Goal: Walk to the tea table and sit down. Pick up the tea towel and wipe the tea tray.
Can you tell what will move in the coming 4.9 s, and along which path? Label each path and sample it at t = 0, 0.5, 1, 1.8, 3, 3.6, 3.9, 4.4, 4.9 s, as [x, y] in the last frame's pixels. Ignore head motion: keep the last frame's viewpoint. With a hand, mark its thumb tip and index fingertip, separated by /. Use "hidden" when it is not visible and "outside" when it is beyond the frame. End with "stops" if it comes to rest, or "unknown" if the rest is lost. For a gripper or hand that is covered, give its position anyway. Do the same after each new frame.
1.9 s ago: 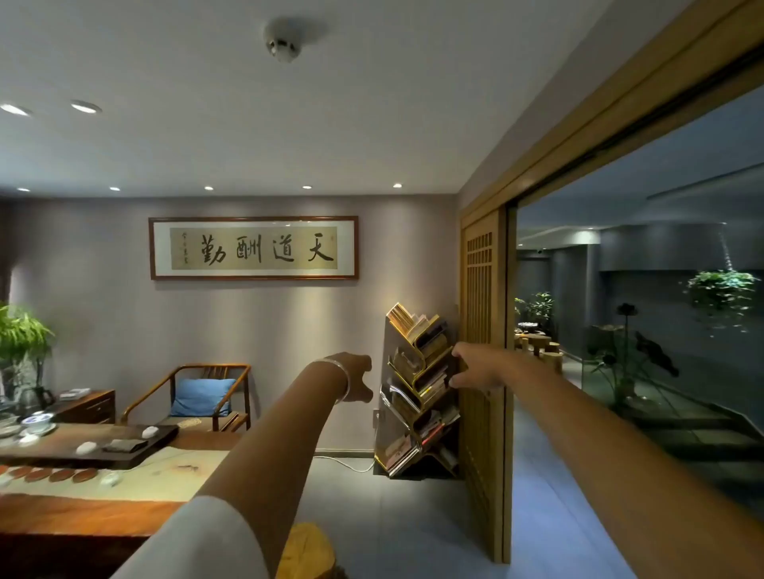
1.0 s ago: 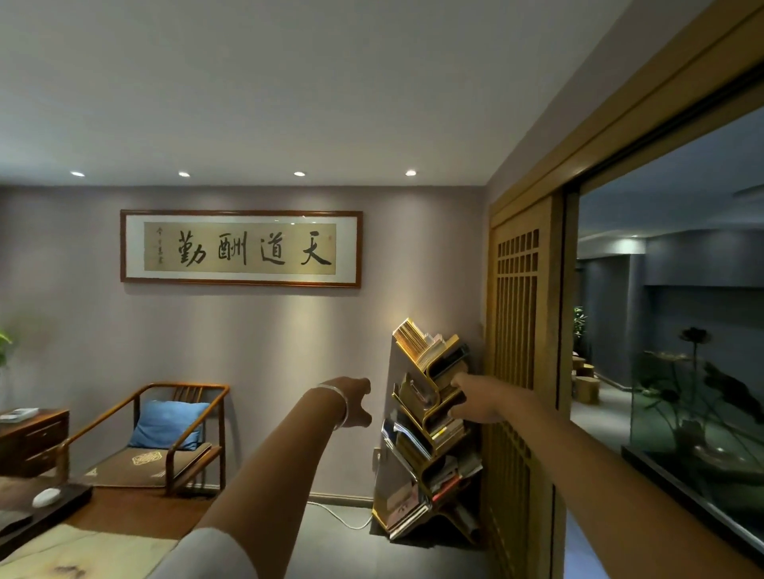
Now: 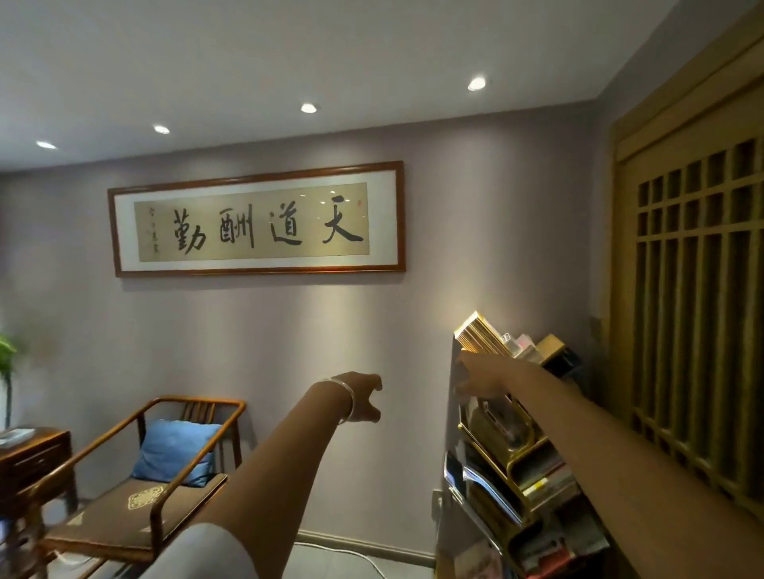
left hand: [377, 415]/[378, 385] [302, 360]/[292, 344] [188, 376]/[179, 369] [35, 396]/[8, 388] outside outside outside outside outside
right hand: [454, 389]/[457, 360] [351, 334]/[350, 317] [239, 354]/[231, 339] [88, 364]/[73, 351] outside outside outside outside outside

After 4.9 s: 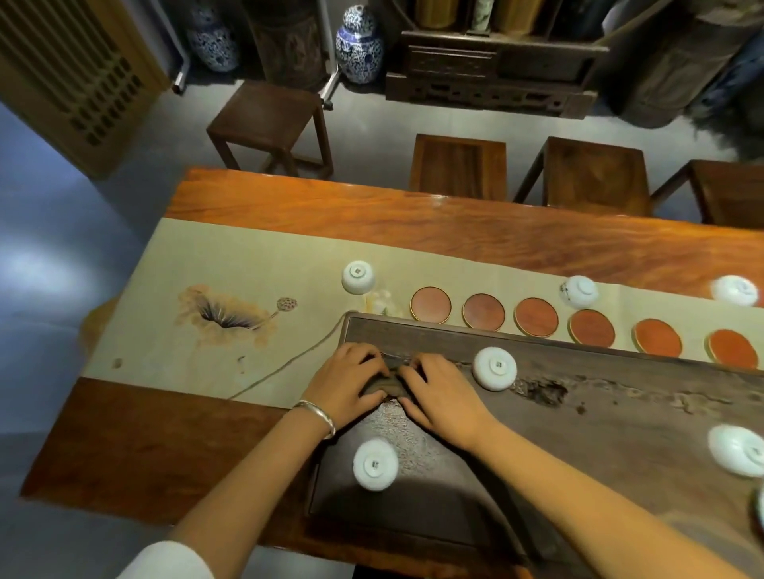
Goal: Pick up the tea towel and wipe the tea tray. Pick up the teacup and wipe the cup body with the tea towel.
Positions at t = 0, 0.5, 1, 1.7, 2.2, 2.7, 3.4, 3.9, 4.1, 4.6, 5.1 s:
brown tea towel: [392, 378] [399, 389] [481, 459] [605, 484] [552, 487] [467, 488] [479, 498] [546, 468] [599, 473] [728, 494] outside
small white teacup: [375, 464] [375, 464] [375, 464] [375, 464] [375, 464] [375, 464] [384, 459] [475, 479] [529, 476] [651, 479] [740, 493]
left hand: [382, 393]/[383, 371] [403, 410]/[404, 364] [494, 490]/[498, 444] [595, 489]/[605, 457] [368, 488]/[371, 480] [398, 500]/[344, 448] [409, 481]/[373, 435] [507, 514]/[473, 435] [566, 517]/[549, 440] [698, 533]/[677, 468] outside
right hand: [405, 397]/[410, 375] [418, 404]/[421, 394] [508, 508]/[483, 464] [627, 529]/[610, 503] [548, 518]/[527, 490] [449, 508]/[450, 499] [463, 521]/[461, 495] [524, 490]/[512, 457] [586, 496]/[563, 460] [725, 519]/[702, 473] outside

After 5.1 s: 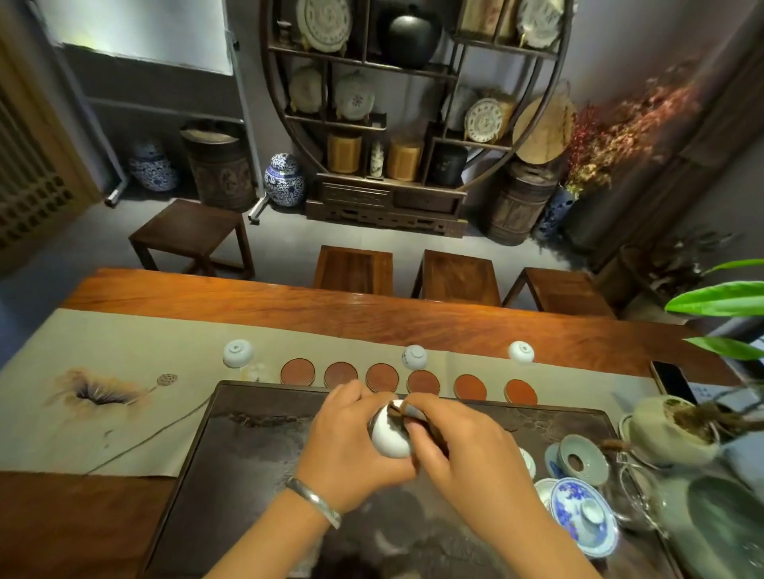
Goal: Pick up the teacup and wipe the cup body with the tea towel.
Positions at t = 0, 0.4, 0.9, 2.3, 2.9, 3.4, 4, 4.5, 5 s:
brown tea towel: [419, 421] [446, 424] [455, 432] [477, 392] [441, 436] [448, 406] [444, 383] [429, 440] [431, 430]
small white teacup: [393, 431] [413, 441] [426, 448] [426, 449] [413, 449] [418, 434] [411, 420] [395, 432] [400, 437]
left hand: [417, 454]/[410, 419] [433, 466]/[426, 435] [444, 472]/[446, 423] [448, 471]/[441, 419] [430, 467]/[426, 436] [439, 454]/[427, 427] [431, 444]/[414, 409] [420, 456]/[411, 410] [421, 457]/[414, 427]
right hand: [407, 428]/[393, 407] [431, 434]/[412, 414] [446, 441]/[422, 420] [451, 392]/[441, 390] [428, 443]/[402, 423] [427, 413]/[412, 401] [425, 388]/[422, 373] [420, 451]/[406, 432] [416, 438]/[402, 420]

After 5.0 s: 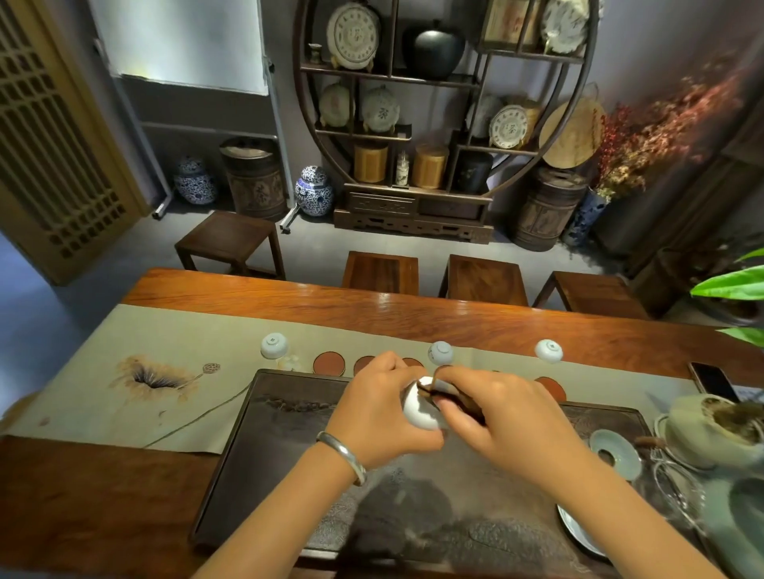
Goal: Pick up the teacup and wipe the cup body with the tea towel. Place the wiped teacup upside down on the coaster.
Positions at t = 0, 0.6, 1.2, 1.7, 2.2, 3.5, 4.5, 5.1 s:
brown tea towel: [454, 398] [462, 385] [459, 391] [439, 389] [419, 359] [381, 366] [386, 361] [405, 370]
small white teacup: [425, 404] [431, 407] [429, 400] [408, 402] [338, 397] [312, 360] [329, 357] [329, 359]
left hand: [445, 426]/[438, 400] [449, 429]/[431, 401] [446, 420]/[435, 397] [424, 424]/[411, 400] [355, 420]/[350, 380] [324, 374]/[313, 344] [340, 372]/[332, 346] [332, 366]/[327, 380]
right hand: [439, 404]/[426, 389] [441, 389]/[441, 385] [440, 393]/[432, 385] [419, 394]/[412, 388] [397, 362]/[398, 359] [367, 372]/[369, 371] [371, 362]/[375, 363] [390, 373]/[393, 372]

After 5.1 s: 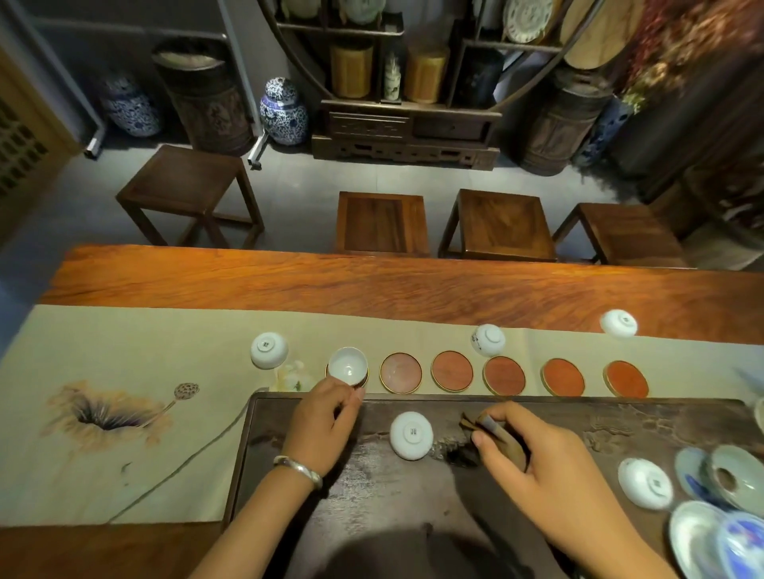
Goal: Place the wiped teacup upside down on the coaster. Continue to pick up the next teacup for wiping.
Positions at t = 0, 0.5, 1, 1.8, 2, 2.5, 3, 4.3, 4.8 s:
brown tea towel: [503, 438] [538, 486] [547, 505] [599, 554] [643, 533] [672, 525] [741, 485] [725, 539] [732, 570]
small white teacup: [411, 435] [411, 435] [414, 438] [511, 543] [548, 520] [627, 484] [650, 489] [636, 531] [628, 554]
left hand: [360, 393]/[357, 415] [431, 473]/[407, 402] [427, 465]/[412, 414] outside/[533, 495] [582, 558]/[560, 468] [666, 526]/[672, 466] [685, 519]/[679, 455] [681, 574]/[653, 507] outside/[661, 507]
right hand: [478, 443]/[481, 440] [508, 480]/[512, 479] [516, 497]/[521, 496] [563, 556]/[549, 529] [608, 534]/[584, 508] [652, 534]/[616, 490] [714, 487]/[672, 456] [708, 551]/[660, 510] outside/[671, 545]

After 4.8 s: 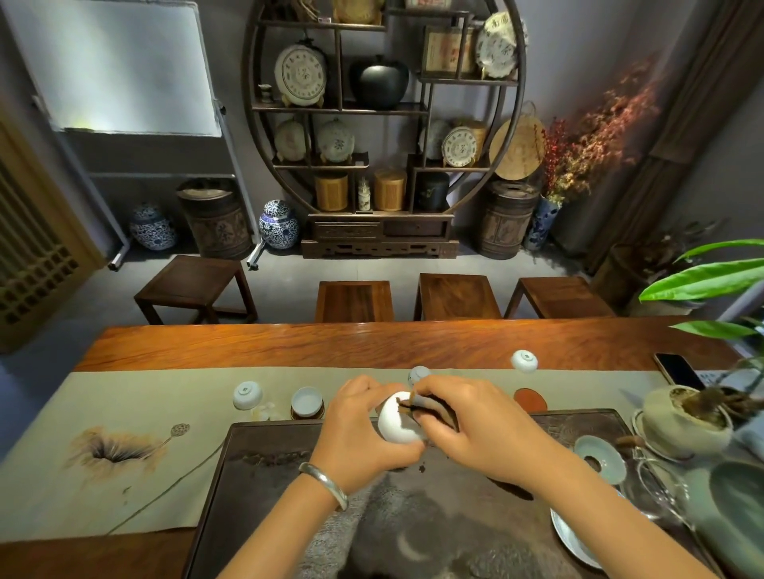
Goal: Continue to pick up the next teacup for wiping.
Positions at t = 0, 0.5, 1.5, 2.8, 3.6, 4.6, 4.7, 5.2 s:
brown tea towel: [433, 409] [439, 410] [427, 386] [416, 395] [470, 400] [455, 427] [445, 439] [429, 393]
small white teacup: [401, 419] [401, 421] [413, 415] [405, 427] [409, 422] [411, 432] [408, 433] [420, 452]
left hand: [425, 439]/[422, 399] [428, 443]/[421, 398] [432, 437]/[413, 412] [431, 448]/[414, 421] [433, 447]/[421, 393] [436, 451]/[426, 411] [433, 451]/[423, 414] [445, 476]/[424, 424]
right hand: [418, 412]/[413, 406] [422, 412]/[414, 408] [408, 386]/[405, 380] [399, 398]/[398, 389] [441, 399]/[439, 395] [437, 429]/[442, 430] [426, 445]/[430, 442] [415, 400]/[428, 409]

